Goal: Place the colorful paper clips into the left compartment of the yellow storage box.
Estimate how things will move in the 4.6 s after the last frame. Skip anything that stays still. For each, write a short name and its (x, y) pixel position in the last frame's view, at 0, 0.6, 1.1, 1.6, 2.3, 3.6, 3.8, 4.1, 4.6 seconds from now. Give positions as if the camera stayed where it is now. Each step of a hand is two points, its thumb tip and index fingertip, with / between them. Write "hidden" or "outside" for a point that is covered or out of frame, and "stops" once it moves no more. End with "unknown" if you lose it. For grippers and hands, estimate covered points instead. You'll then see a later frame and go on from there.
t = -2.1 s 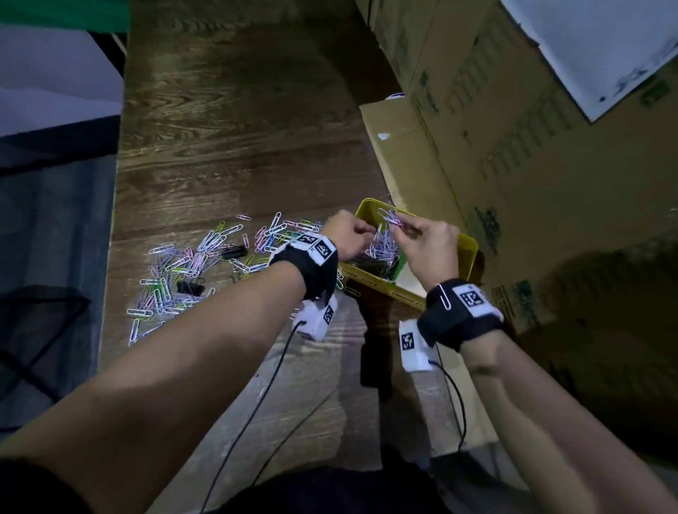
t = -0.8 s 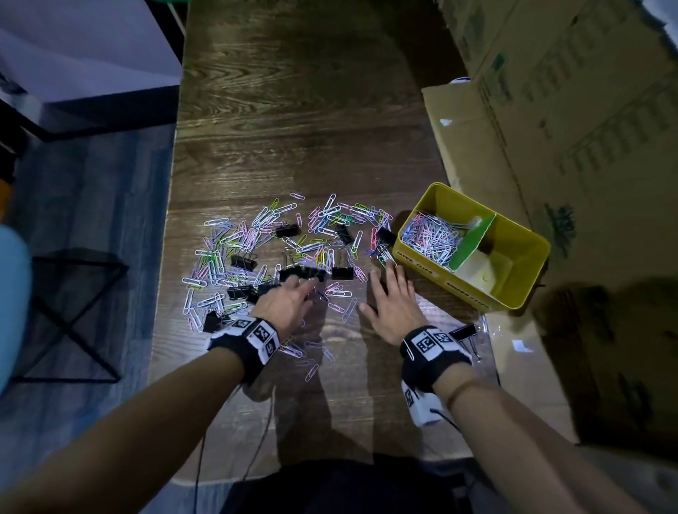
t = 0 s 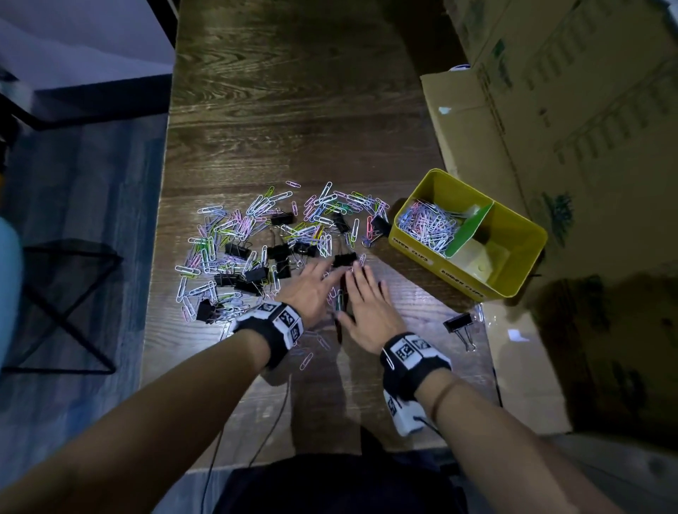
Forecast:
bunch of colorful paper clips: hidden (316, 336) (318, 333) (301, 342) (306, 343) (453, 185) (429, 211) hidden hidden
black binder clip: (344, 260) (322, 268) stops
left hand: (326, 307)/(344, 262) (271, 344)/(308, 316) (294, 336)/(320, 291) (300, 368)/(302, 311) (294, 347)/(299, 338) (422, 200)/(425, 200) (382, 218)/(391, 217) (298, 293)/(309, 289) (308, 381)/(305, 331)
right hand: (338, 310)/(350, 271) (331, 344)/(324, 307) (329, 327)/(326, 292) (308, 375)/(321, 315) (319, 348)/(318, 346) (449, 199)/(458, 189) (436, 220)/(437, 211) (405, 221)/(406, 206) (328, 372)/(324, 329)

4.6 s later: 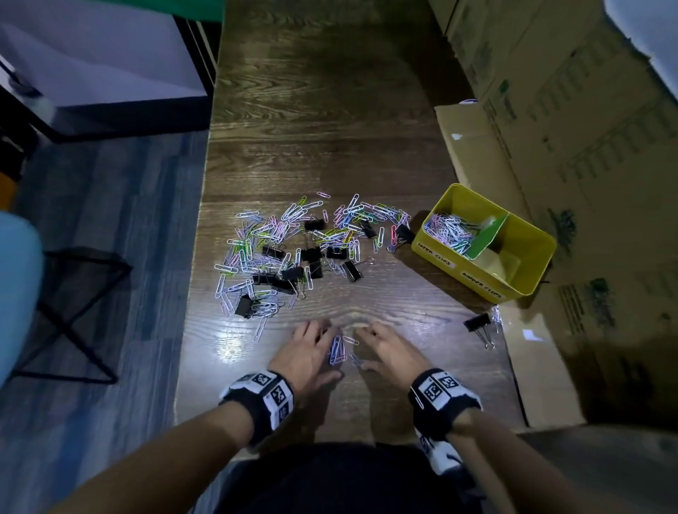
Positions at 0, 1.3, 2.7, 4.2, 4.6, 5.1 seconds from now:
small bunch of paper clips: (339, 349) (332, 354) (366, 334) (462, 217) hidden hidden
left hand: (343, 372)/(338, 326) (324, 357)/(331, 342) (328, 329)/(316, 333) (468, 214)/(459, 209) (306, 265)/(312, 255) (256, 317)/(252, 300)
right hand: (360, 365)/(354, 325) (344, 352)/(344, 346) (367, 336)/(366, 336) (466, 220)/(464, 217) (374, 245)/(364, 237) (285, 293)/(276, 273)

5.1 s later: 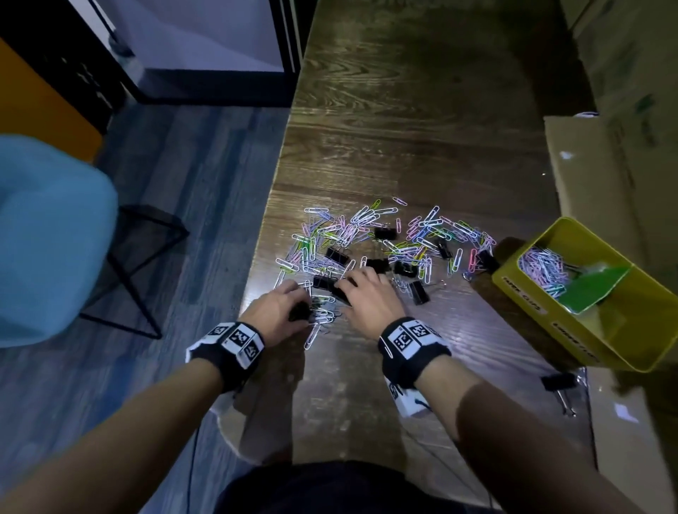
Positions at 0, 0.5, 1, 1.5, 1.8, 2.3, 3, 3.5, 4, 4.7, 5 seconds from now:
black binder clip: (300, 312) (300, 265) (323, 285) (414, 353) (433, 343) stops
black binder clip: (341, 294) (345, 288) (358, 290) (453, 310) hidden hidden hidden hidden hidden hidden hidden
black binder clip: (338, 256) (338, 256) (338, 256) (338, 256) (345, 257) (364, 259) hidden hidden hidden hidden hidden
left hand: (311, 324)/(309, 304) (311, 269)/(303, 261) (329, 287)/(323, 283) (415, 360)/(423, 334) (361, 263)/(355, 243) (359, 256)/(354, 256) (347, 255)/(352, 226) (321, 282)/(318, 251) (334, 303)/(329, 271) (334, 317)/(329, 284) (335, 336)/(329, 312)
right hand: (345, 305)/(338, 281) (359, 290)/(351, 281) (354, 295)/(362, 279) (454, 318)/(461, 306) (407, 312)/(424, 280) (427, 327)/(393, 285) (387, 295)/(387, 260) (360, 282)/(355, 247) (338, 332)/(349, 292) (335, 362)/(364, 303) (340, 352)/(353, 318)

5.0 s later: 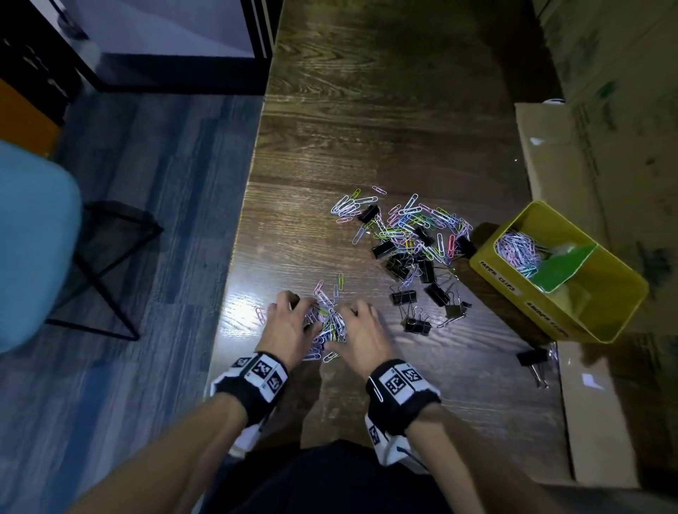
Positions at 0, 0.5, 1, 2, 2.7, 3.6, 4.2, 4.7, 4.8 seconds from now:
bunch of white and green paper clips: hidden (305, 315) (350, 275) hidden hidden hidden hidden hidden hidden
bunch of colorful paper clips: hidden (352, 319) (418, 290) (528, 236) hidden hidden hidden hidden hidden
tangled bunch of paper clips: hidden hidden hidden hidden hidden (334, 330) (330, 322) (376, 287) (411, 274)
left hand: (320, 327)/(313, 303) (308, 323)/(310, 309) (347, 276)/(351, 257) (457, 226)/(467, 224) (254, 337)/(252, 321) (323, 337)/(331, 311) (312, 324)/(320, 318) (367, 291)/(372, 279) (405, 276)/(407, 264)
right hand: (326, 342)/(337, 307) (343, 327)/(354, 311) (413, 295)/(423, 277) (530, 243)/(534, 227) (361, 340)/(374, 315) (329, 352)/(348, 314) (340, 334)/(346, 320) (389, 308)/(395, 292) (419, 296)/(429, 278)

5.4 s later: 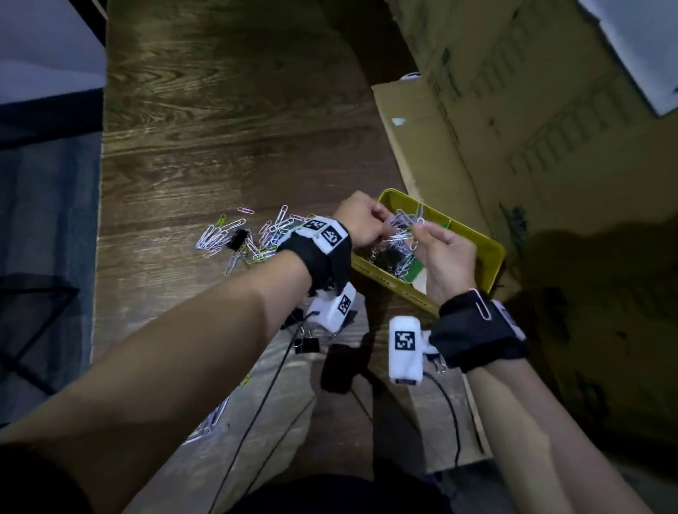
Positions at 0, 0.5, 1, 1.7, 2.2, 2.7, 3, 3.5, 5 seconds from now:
bunch of white and pink paper clips: hidden hidden hidden hidden hidden (179, 371) (161, 366) (161, 325) hidden
bunch of colorful paper clips: hidden hidden hidden hidden hidden (208, 376) (210, 372) (215, 352) hidden
left hand: (395, 232)/(398, 227) (317, 236)/(324, 238) (222, 382)/(233, 346) (204, 423)/(183, 414) (206, 399)/(213, 365) (188, 378)/(198, 362) (173, 372)/(180, 357) (165, 327)/(178, 312) (289, 250)/(293, 254)
right hand: (413, 227)/(415, 224) (380, 241)/(378, 228) (233, 378)/(230, 332) (200, 446)/(217, 350) (210, 400)/(211, 365) (213, 382)/(215, 371) (214, 375)/(219, 361) (220, 355)/(219, 340) (339, 240)/(335, 227)

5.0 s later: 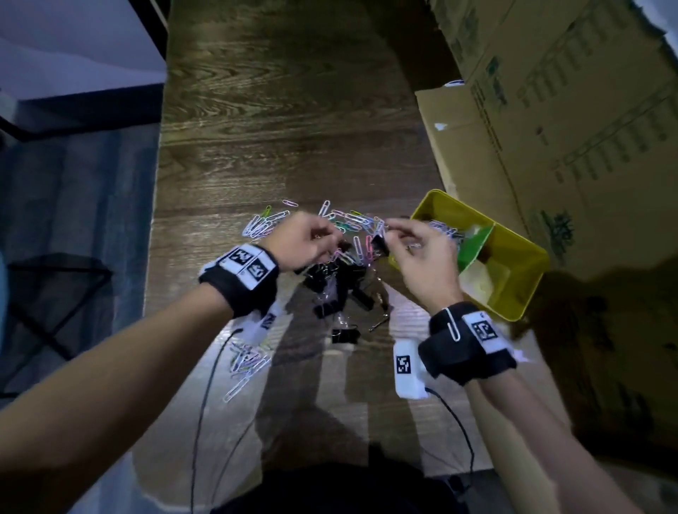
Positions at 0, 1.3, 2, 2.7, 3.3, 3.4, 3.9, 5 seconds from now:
small bunch of pastel paper clips: hidden hidden (230, 338) (377, 230) (418, 226) hidden hidden hidden
small bunch of white paper clips: hidden hidden (259, 348) (398, 240) (432, 227) (428, 231) hidden hidden
left hand: (338, 240)/(341, 245) (243, 356)/(254, 336) (227, 353)/(230, 339) (372, 247)/(379, 229) (405, 223)/(423, 225) (378, 225)/(391, 227) (240, 323)/(232, 309) (241, 393)/(246, 377)
right hand: (389, 233)/(386, 221) (262, 354)/(269, 346) (263, 356)/(265, 358) (388, 265)/(395, 256) (432, 237)/(437, 229) (424, 244)/(434, 230) (285, 326)/(292, 303) (277, 359)/(269, 351)

